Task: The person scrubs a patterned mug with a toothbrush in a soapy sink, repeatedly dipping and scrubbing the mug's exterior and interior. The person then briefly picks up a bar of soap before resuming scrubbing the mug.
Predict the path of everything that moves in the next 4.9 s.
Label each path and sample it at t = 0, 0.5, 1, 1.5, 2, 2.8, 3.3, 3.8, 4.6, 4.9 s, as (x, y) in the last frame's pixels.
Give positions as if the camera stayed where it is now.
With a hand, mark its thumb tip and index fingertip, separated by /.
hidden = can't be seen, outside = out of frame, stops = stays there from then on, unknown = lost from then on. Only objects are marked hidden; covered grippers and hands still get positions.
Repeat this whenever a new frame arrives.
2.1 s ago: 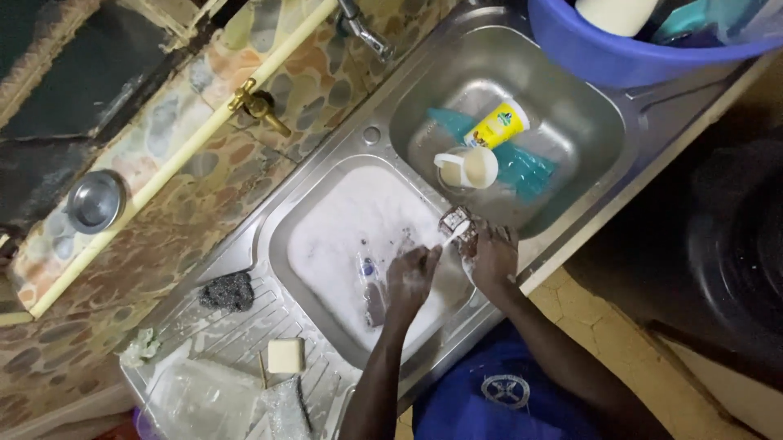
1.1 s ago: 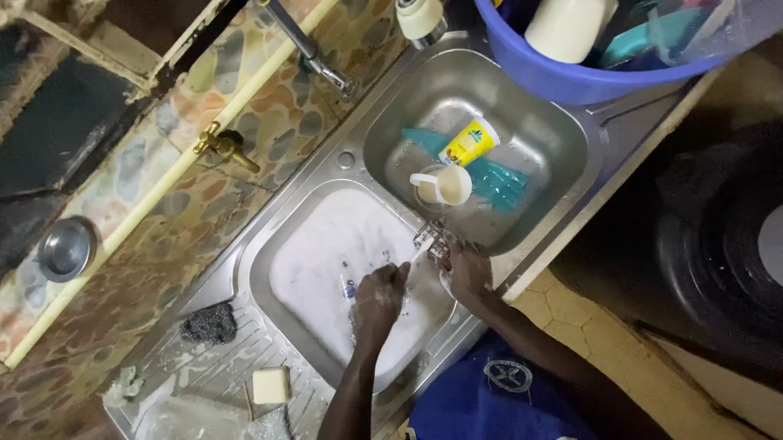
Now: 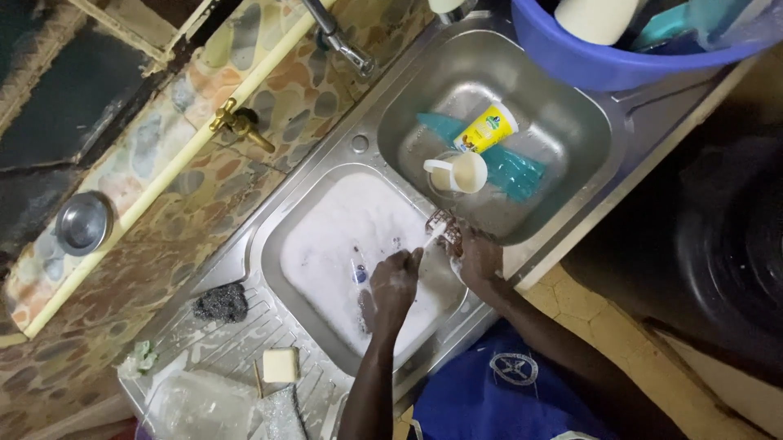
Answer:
white and green toothbrush: (431, 240) (424, 247) (424, 248) (428, 241) (430, 242) (432, 249) (433, 252) (429, 248) (446, 232) (445, 232)
left hand: (424, 250)/(415, 265) (416, 251)/(411, 266) (416, 267)/(414, 255) (422, 251)/(413, 263) (423, 247)/(418, 268) (409, 259)/(405, 269) (431, 265)/(424, 281) (420, 265)/(412, 290) (439, 243)/(428, 267) (438, 243)/(429, 266)
right hand: (456, 253)/(462, 242) (453, 259)/(461, 235) (465, 248)/(469, 241) (459, 257)/(464, 238) (456, 255)/(462, 235) (452, 263)/(471, 222) (460, 264)/(462, 246) (465, 264)/(465, 252) (461, 254)/(470, 251) (439, 250)/(473, 223)

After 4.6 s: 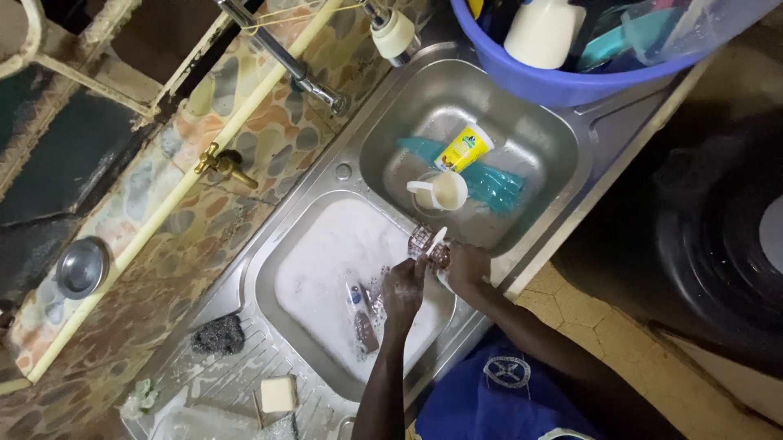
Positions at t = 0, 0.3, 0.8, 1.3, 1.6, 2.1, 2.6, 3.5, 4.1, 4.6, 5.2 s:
white and green toothbrush: (433, 246) (433, 245) (424, 251) (424, 274) (417, 265) (424, 269) (423, 262) (417, 253) (432, 258) (408, 255) (384, 257)
left hand: (427, 257)/(419, 281) (426, 257)/(420, 279) (420, 263)/(413, 287) (416, 280)/(407, 307) (406, 270)/(397, 298) (409, 279)/(401, 298) (415, 268)/(405, 294) (415, 258)/(407, 283) (420, 271)/(412, 289) (402, 268)/(396, 287) (393, 270)/(401, 281)
right hand: (450, 265)/(459, 262) (428, 264)/(459, 235) (453, 269)/(456, 260) (457, 264)/(460, 264) (454, 265)/(455, 259) (457, 266)/(460, 258) (459, 268)/(463, 263) (458, 270)/(459, 261) (450, 270)/(461, 259) (449, 263)/(459, 256) (445, 255)/(453, 260)

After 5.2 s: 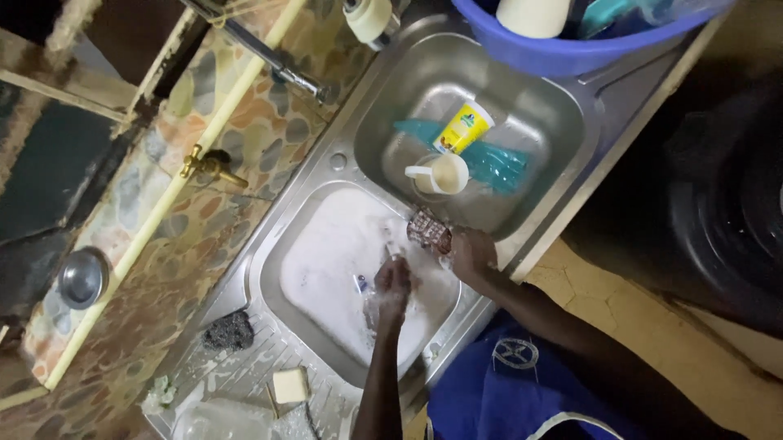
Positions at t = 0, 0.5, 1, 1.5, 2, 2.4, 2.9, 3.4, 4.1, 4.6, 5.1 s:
white and green toothbrush: (390, 247) (429, 233) (435, 230) (436, 238) (417, 253) (428, 212) (413, 217) (424, 232) (439, 255) (435, 254) (433, 252)
left hand: (400, 259)/(409, 270) (427, 249)/(420, 261) (431, 248)/(429, 257) (428, 248)/(429, 277) (415, 268)/(414, 287) (441, 229)/(416, 230) (424, 232)/(413, 236) (413, 277)/(411, 281) (430, 267)/(426, 291) (428, 270)/(426, 289) (423, 277)/(421, 276)
right hand: (453, 241)/(461, 245) (454, 255)/(458, 245) (453, 254)/(457, 237) (456, 254)/(458, 234) (458, 258)/(467, 243) (456, 246)/(461, 224) (467, 264)/(478, 247) (457, 252)/(473, 247) (453, 257)/(471, 252) (451, 256)/(465, 248) (458, 259)/(468, 250)

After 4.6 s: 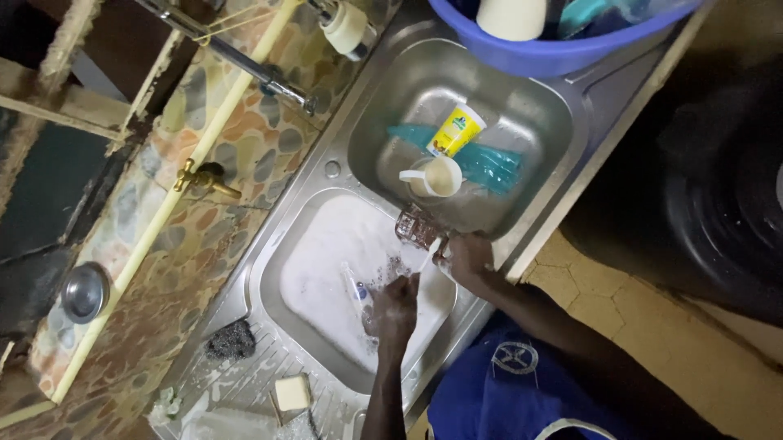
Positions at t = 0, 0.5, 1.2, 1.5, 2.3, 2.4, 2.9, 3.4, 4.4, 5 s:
white and green toothbrush: (427, 258) (425, 256) (431, 252) (435, 249) (427, 264) (425, 260) (435, 253) (436, 244) hidden (418, 247)
left hand: (420, 274)/(419, 293) (416, 281)/(414, 280) (422, 268)/(414, 286) (427, 265)/(423, 289) (417, 277)/(413, 298) (416, 274)/(411, 296) (425, 268)/(420, 294) (430, 260)/(427, 280) (390, 262)/(398, 266) (411, 254)/(408, 286)
right hand: (444, 259)/(458, 251) (451, 262)/(461, 253) (447, 262)/(456, 241) (440, 241)/(459, 235) (449, 239)/(461, 242) (449, 238)/(460, 246) (445, 247)/(458, 245) (443, 244)/(456, 243) (454, 252)/(459, 244) (442, 262)/(461, 244)

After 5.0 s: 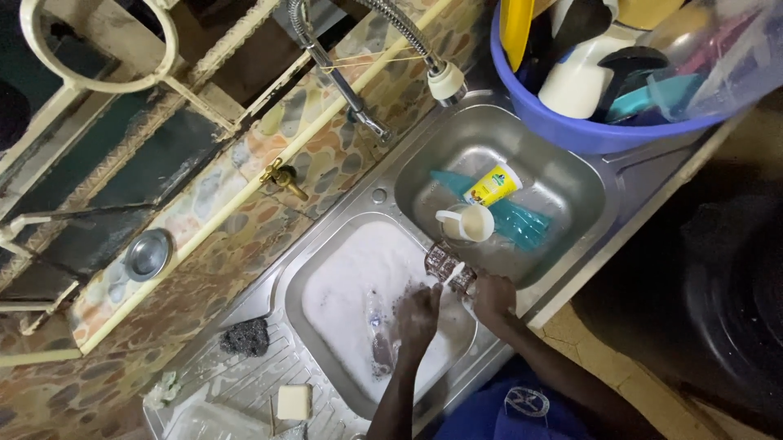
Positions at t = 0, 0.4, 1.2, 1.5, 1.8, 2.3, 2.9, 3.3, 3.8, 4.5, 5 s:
white and green toothbrush: (449, 279) (441, 269) (434, 262) (455, 281) (448, 276) (457, 283) (457, 283) (461, 287) (453, 274) hidden hidden
left hand: (441, 284)/(432, 314) (440, 282)/(433, 306) (430, 276)/(428, 293) (447, 291)/(440, 317) (440, 283)/(438, 311) (445, 291)/(444, 318) (447, 291)/(439, 318) (453, 294)/(448, 320) (444, 286)/(438, 310) (407, 298)/(408, 304) (427, 297)/(424, 309)
right hand: (462, 302)/(484, 288) (478, 297)/(489, 288) (479, 289)/(492, 288) (462, 304)/(490, 284) (465, 301)/(484, 286) (466, 299)/(486, 286) (461, 297)/(480, 273) (468, 300)/(483, 283) (473, 303)/(491, 294) (480, 298)/(490, 289) (479, 292)/(483, 281)

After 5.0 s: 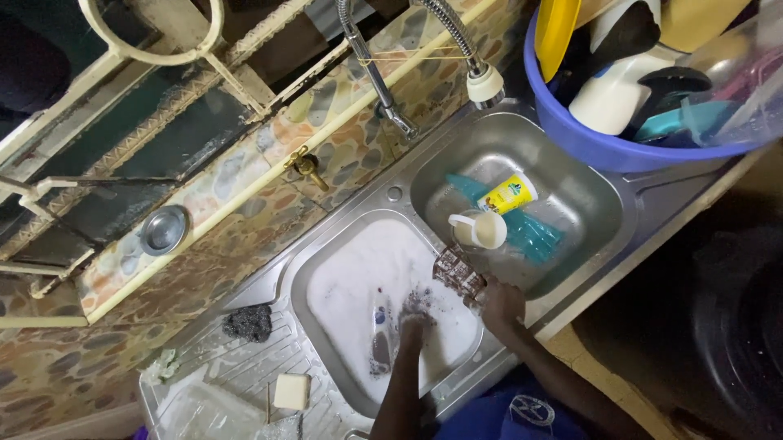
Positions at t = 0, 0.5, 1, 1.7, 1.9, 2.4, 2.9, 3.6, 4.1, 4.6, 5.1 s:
white and green toothbrush: hidden (385, 296) (283, 391) (284, 398) (318, 358) (395, 267) (420, 264) (434, 265) (432, 279) (429, 275) (421, 277)
left hand: (428, 298)/(424, 310) (389, 313)/(392, 314) (287, 416)/(295, 412) (285, 420)/(298, 421) (319, 370)/(324, 370) (412, 270)/(409, 269) (437, 269)/(438, 277) (454, 273)/(456, 285) (444, 279)/(443, 280) (448, 287)/(447, 289) (433, 300)/(433, 306)
right hand: (482, 298)/(487, 287) (491, 294)/(496, 284) (491, 273)/(493, 274) (491, 283)/(492, 278) (487, 288)/(489, 280) (486, 292)/(490, 271) (488, 306)/(494, 285) (472, 301)/(485, 259) (481, 293)/(489, 286) (478, 299)/(484, 297) (484, 287)/(490, 300)

